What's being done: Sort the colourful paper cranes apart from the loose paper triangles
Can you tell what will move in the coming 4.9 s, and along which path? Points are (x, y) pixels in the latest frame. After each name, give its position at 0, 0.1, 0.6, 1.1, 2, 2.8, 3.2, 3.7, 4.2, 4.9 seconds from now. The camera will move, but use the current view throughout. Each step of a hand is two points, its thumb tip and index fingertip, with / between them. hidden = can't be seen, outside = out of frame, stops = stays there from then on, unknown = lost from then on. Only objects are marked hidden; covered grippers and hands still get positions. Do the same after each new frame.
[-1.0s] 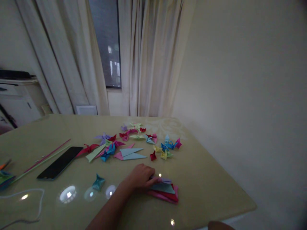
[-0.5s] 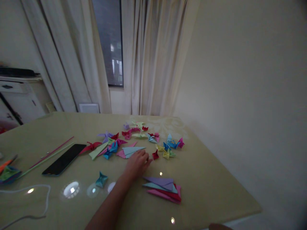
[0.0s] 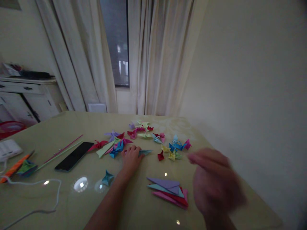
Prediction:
light blue paper triangles: (142, 152) (144, 151) (157, 154) (160, 151) (161, 156) (165, 161) (167, 162) (168, 164) stops
left hand: (141, 154)/(141, 151) (140, 153)/(141, 151) (159, 153)/(156, 157) (152, 149)/(155, 147) (158, 153)/(160, 153) (162, 156)/(165, 154) (163, 158)/(166, 155) (164, 160)/(167, 157) (164, 161)/(166, 156) (163, 160)/(165, 160)

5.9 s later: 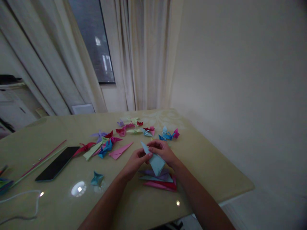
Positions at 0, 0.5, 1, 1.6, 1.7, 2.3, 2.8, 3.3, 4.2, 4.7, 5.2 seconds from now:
light blue paper triangles: (155, 162) (159, 162) (152, 160) (148, 170) (150, 172) (156, 172) stops
pink paper triangle: (119, 152) (119, 152) (127, 146) (129, 145) (132, 148) (147, 154) (157, 169) stops
light blue paper crane: (148, 133) (148, 133) (148, 133) (148, 133) (148, 133) (148, 133) (148, 133) (150, 133) (187, 128) (180, 133) (179, 133)
left hand: (153, 154)/(153, 155) (145, 147)/(143, 151) (129, 147)/(128, 147) (133, 140)/(132, 143) (133, 141)/(131, 141) (142, 147)/(139, 145) (145, 150)/(143, 151) (148, 132)/(148, 132) (163, 137)/(165, 135) (151, 133)/(154, 129) (148, 134)/(150, 136)
right hand: (148, 148)/(147, 145) (149, 157)/(147, 153) (154, 164)/(149, 161) (152, 172)/(151, 168) (150, 172)/(152, 169) (148, 153)/(150, 152) (155, 167)/(157, 163) (147, 156)/(154, 156) (186, 129)/(186, 129) (179, 134)/(180, 133) (178, 133)/(179, 132)

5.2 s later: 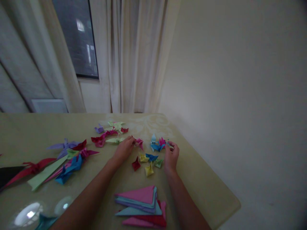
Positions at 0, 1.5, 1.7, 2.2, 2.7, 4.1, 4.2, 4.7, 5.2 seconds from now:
red paper flower: (133, 139) (145, 158) (145, 169) stops
pink paper crane: (139, 143) (150, 145) stops
pale green paper crane: (115, 140) (115, 140) (124, 139) (141, 141) (158, 141) (175, 143) stops
red paper flower: (95, 140) (95, 140) (95, 140) (95, 140) (95, 140) (138, 136) (138, 143) (132, 184) (132, 184)
magenta paper flower: (100, 142) (100, 142) (100, 142) (100, 142) (100, 142) (100, 142) (100, 142) (102, 136) (146, 146)
left hand: (134, 143)/(135, 146) (138, 143)/(142, 138) (123, 141)/(126, 135) (139, 144)/(142, 136) (133, 143)/(137, 136) (141, 140)/(140, 140) (141, 143)/(141, 144) (108, 140)/(109, 136) (144, 149)/(140, 142)
right hand: (167, 144)/(168, 142) (149, 153)/(151, 157) (147, 155)/(150, 159) (149, 149)/(149, 147) (162, 143)/(162, 142) (155, 145)/(153, 147) (157, 144)/(155, 148) (156, 145)/(154, 150) (149, 148)/(150, 143)

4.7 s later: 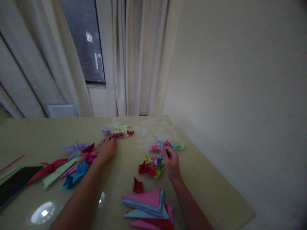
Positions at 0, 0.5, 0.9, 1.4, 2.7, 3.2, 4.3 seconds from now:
magenta paper flower: (109, 139) (151, 149) (153, 152) (146, 181) stops
magenta paper crane: (118, 135) (118, 135) (118, 135) (123, 135) (132, 140) (133, 143) (160, 147)
left hand: (114, 142)/(116, 138) (149, 152)/(146, 145) (152, 148)/(151, 147) (127, 143)/(124, 136) (129, 141)/(130, 138) (128, 139)/(131, 138) (141, 141)/(141, 141)
right hand: (161, 148)/(159, 152) (154, 151)/(155, 146) (155, 151)/(154, 152) (156, 151)/(154, 159) (152, 152)/(151, 161) (151, 153)/(150, 162) (164, 146)/(162, 147)

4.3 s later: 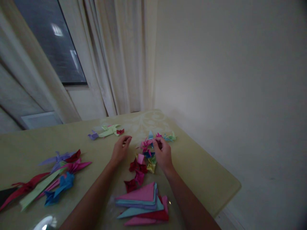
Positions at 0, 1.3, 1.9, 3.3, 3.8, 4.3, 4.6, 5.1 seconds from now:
red paper flower: (120, 132) (127, 144) (131, 159) (125, 157) stops
magenta paper crane: (77, 166) (77, 166) (77, 166) (126, 168) (128, 172) (160, 138) (157, 141) (157, 141)
blue paper crane: (67, 182) (67, 182) (67, 182) (67, 182) (67, 182) (84, 170) (111, 168) (135, 153)
left hand: (131, 139)/(132, 139) (127, 145)/(125, 146) (131, 167)/(130, 157) (119, 165)/(116, 157) (122, 166)/(121, 156) (83, 172)/(91, 164) (118, 163)/(115, 154) (106, 161)/(105, 153)
right hand: (154, 140)/(152, 142) (155, 140)/(152, 137) (147, 145)/(145, 150) (129, 166)/(127, 158) (128, 166)/(130, 165) (159, 138)/(162, 132) (133, 160)/(132, 156) (139, 151)/(139, 150)

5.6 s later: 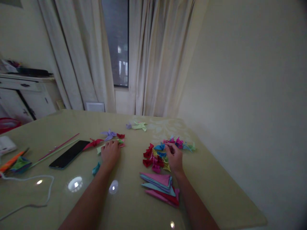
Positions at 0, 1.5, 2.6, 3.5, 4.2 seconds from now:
pink paper triangle: (121, 145) (121, 145) (121, 145) (135, 149) (152, 151)
pale green paper triangle: (100, 149) (100, 149) (100, 149) (117, 152) (123, 151)
left hand: (118, 145)/(117, 145) (112, 147)/(115, 147) (148, 149)/(147, 148) (133, 150)/(132, 151) (146, 147)/(146, 149)
right hand: (166, 145)/(164, 145) (170, 144)/(168, 142) (155, 156)/(154, 156) (150, 160)/(148, 155) (160, 149)/(156, 150)

